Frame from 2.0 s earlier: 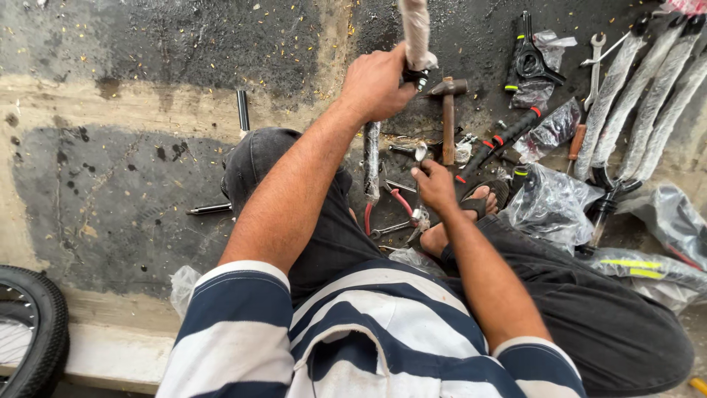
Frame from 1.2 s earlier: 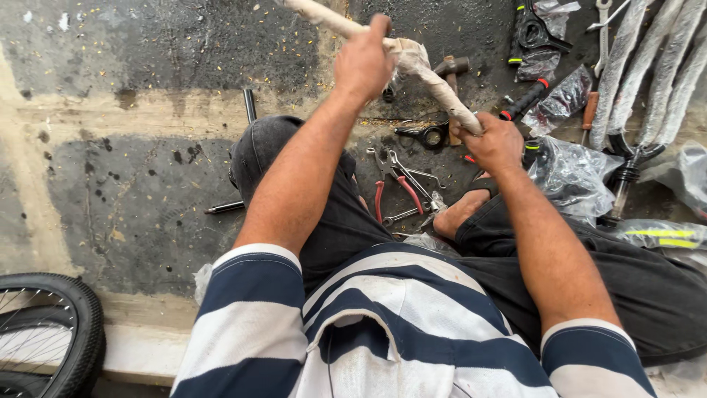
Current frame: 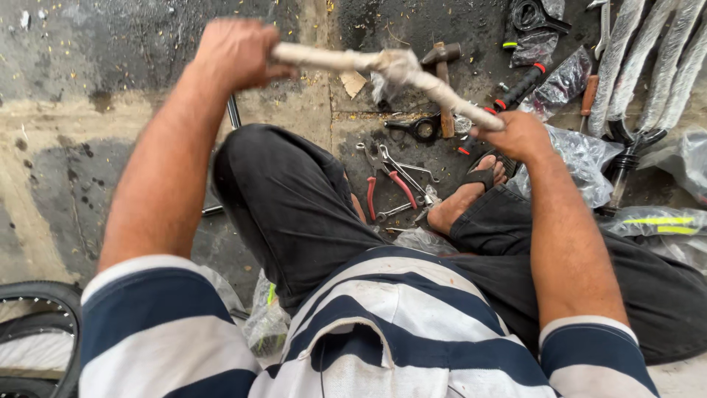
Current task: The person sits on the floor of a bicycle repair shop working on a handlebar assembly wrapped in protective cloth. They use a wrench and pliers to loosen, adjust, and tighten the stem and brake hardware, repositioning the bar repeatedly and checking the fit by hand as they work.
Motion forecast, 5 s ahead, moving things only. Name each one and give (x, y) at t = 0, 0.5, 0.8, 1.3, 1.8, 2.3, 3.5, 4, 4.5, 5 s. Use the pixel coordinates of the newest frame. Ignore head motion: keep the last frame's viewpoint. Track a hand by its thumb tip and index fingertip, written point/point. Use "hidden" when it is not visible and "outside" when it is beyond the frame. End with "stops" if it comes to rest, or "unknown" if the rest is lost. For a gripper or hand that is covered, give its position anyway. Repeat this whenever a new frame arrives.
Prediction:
cloth-wrapped handlebar with stem: (398, 66) (376, 90) outside (399, 50) (379, 112) (395, 39) (405, 34) (447, 69) (311, 39) (390, 18)
left hand: (294, 76)/(265, 54) (293, 103)/(256, 93) (242, 33)/(197, 20) (295, 70)/(252, 56) (292, 124)/(264, 117) (278, 45)/(258, 31) (279, 23)/(265, 12) unknown
right hand: (471, 134)/(490, 130) (478, 121)/(487, 126) (574, 69)/(580, 74) (528, 91)/(538, 91) (478, 145)/(497, 135) (492, 101)/(525, 94) (507, 89)/(526, 80) (471, 127)/(493, 125) (427, 110)/(429, 114) (394, 162)/(397, 155)

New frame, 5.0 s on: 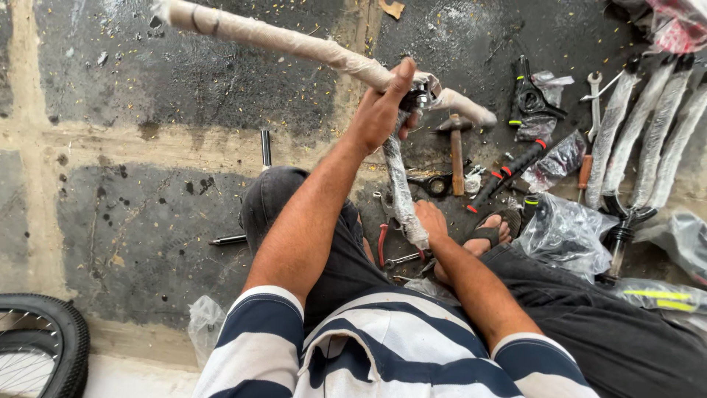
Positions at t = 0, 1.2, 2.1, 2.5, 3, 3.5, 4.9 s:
cloth-wrapped handlebar with stem: (414, 91) (452, 129) (428, 90) (426, 87) (444, 114) (462, 129) (459, 146)
long offset ring spanner: hidden (443, 155) (429, 195) (438, 179) (438, 159) (436, 168) (459, 173)
left hand: (405, 66)/(427, 92) (457, 116)/(449, 128) (425, 73)/(428, 88) (420, 66)/(428, 87) (442, 90)/(450, 114) (466, 114)/(459, 135) (471, 130)/(458, 141)
right hand: (402, 213)/(405, 206) (452, 169)/(461, 164) (425, 202)/(423, 197) (434, 193)/(430, 187) (428, 168)/(422, 161) (433, 164)/(418, 166) (451, 165)/(448, 168)

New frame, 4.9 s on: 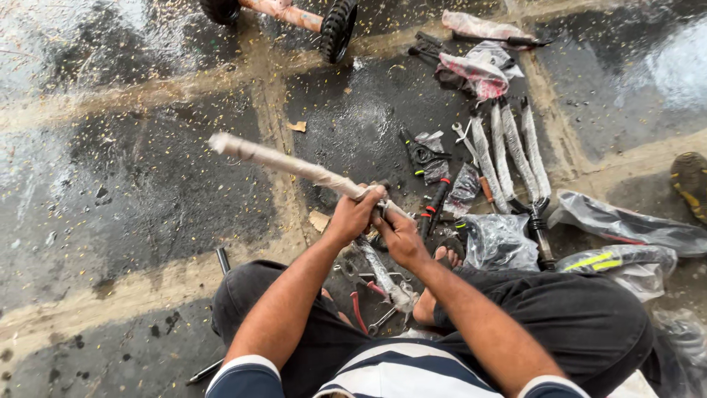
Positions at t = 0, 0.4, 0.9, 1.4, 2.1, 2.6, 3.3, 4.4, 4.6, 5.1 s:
cloth-wrapped handlebar with stem: (378, 203) (378, 202) (377, 207) (379, 209) (377, 206) (361, 204) (333, 185) (340, 227) (336, 228) (344, 190)
long offset ring spanner: (389, 224) (411, 233) (395, 230) (408, 238) (388, 241) (428, 228) (364, 234) stops
left hand: (380, 189)/(376, 201) (387, 195)/(381, 201) (378, 193)/(387, 208) (383, 199)/(382, 217) (378, 198)/(378, 212) (383, 204)/(367, 196) (333, 191)/(316, 165) (273, 238)/(252, 230) (271, 241)/(247, 234) (256, 187)/(239, 183)
right hand: (378, 220)/(379, 224) (394, 243)/(406, 244) (382, 221)/(376, 230) (380, 226)/(387, 234) (380, 218)/(377, 230) (389, 232)/(393, 230) (392, 264)/(390, 251) (405, 256)/(427, 254) (404, 254)/(426, 251) (422, 219)/(439, 215)

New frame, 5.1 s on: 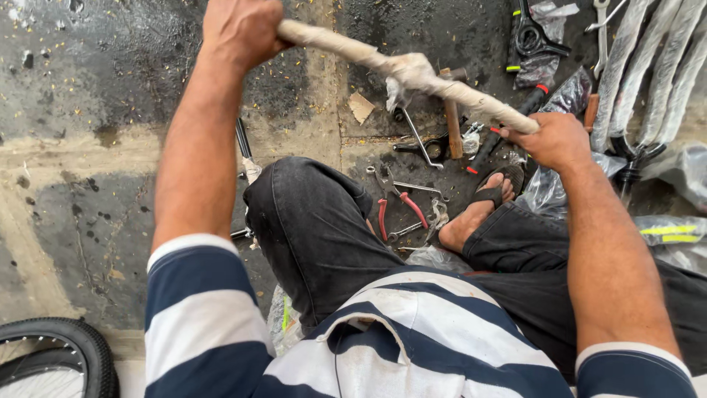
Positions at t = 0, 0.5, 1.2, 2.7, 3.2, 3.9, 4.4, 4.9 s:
cloth-wrapped handlebar with stem: (411, 72) (405, 57) (417, 55) (439, 110) (435, 104) (431, 120) (414, 93) (398, 90)
long offset ring spanner: (418, 137) (418, 137) (418, 137) (495, 55) (489, 59) (474, 90) (485, 106) (472, 137)
left hand: (291, 39)/(269, 27) (334, 30)/outside (413, 58)/(418, 10) (431, 104)/(462, 95) (458, 110)/(450, 94) (422, 102)/(430, 114) (408, 68)/(403, 90) (399, 66)/(389, 96)
right hand: (500, 136)/(521, 133) (491, 130)/(512, 130) (491, 149)/(480, 161) (466, 114)/(475, 93) (475, 89)/(483, 99) (465, 126)/(470, 115) (478, 131)/(481, 120) (469, 154)/(474, 127)

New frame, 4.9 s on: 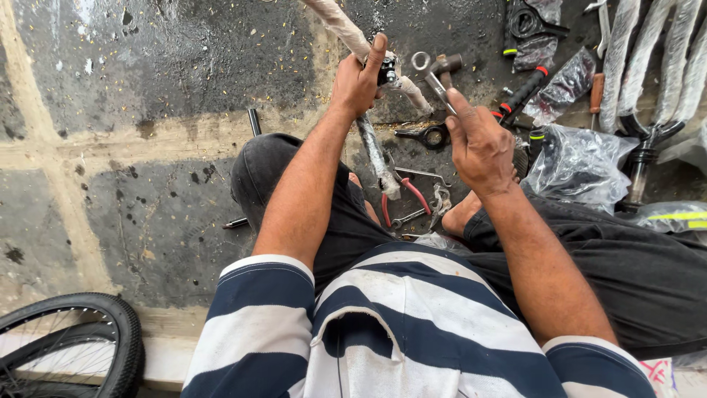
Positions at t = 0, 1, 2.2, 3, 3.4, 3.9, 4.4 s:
cloth-wrapped handlebar with stem: (387, 69) (401, 80) (399, 73) (399, 71) (408, 74) (412, 78) (414, 81)
long offset ring spanner: (449, 102) (462, 109) (476, 96) (428, 110) (497, 55) (508, 68) (507, 81)
left hand: (382, 43)/(382, 77) (401, 56)/(394, 83) (404, 52)/(392, 81) (412, 46)/(397, 68) (420, 45)/(402, 71) (429, 49)/(410, 73) (431, 54)/(415, 78)
right hand: (450, 121)/(451, 92) (457, 117)/(457, 109) (446, 98)/(457, 97) (409, 100)/(422, 109) (425, 98)/(447, 92) (439, 103)/(457, 100) (431, 105)/(454, 105)

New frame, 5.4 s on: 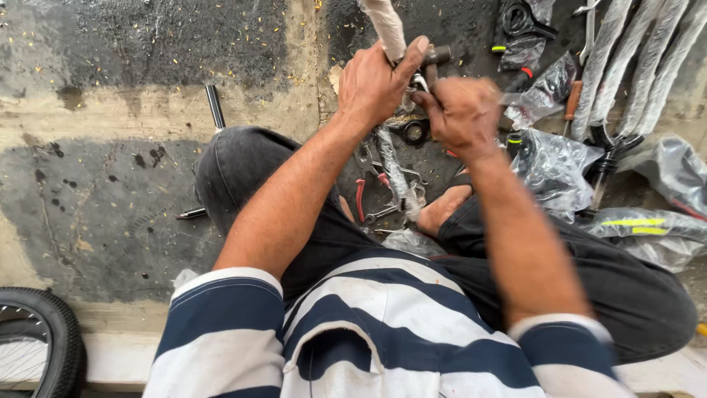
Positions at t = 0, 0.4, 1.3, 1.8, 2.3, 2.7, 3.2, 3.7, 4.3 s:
cloth-wrapped handlebar with stem: (405, 75) (406, 74) (409, 75) (404, 70) (393, 19) (383, 30) (392, 38) (405, 28) (405, 31)
long offset ring spanner: (470, 94) (505, 83) (508, 72) (439, 114) (415, 158) stops
left hand: (425, 46)/(401, 65) (427, 40)/(400, 60) (432, 47)/(403, 67) (425, 45)/(400, 55) (390, 46)/(383, 3) (381, 49)/(372, 0) outside outside outside
right hand: (409, 98)/(425, 104) (426, 101)/(441, 103) (435, 94)/(448, 95) (414, 107)/(418, 109) (452, 126)/(447, 116) (474, 144)/(487, 131) (483, 120)/(503, 113) (495, 98)/(518, 95) (493, 104)/(515, 106)

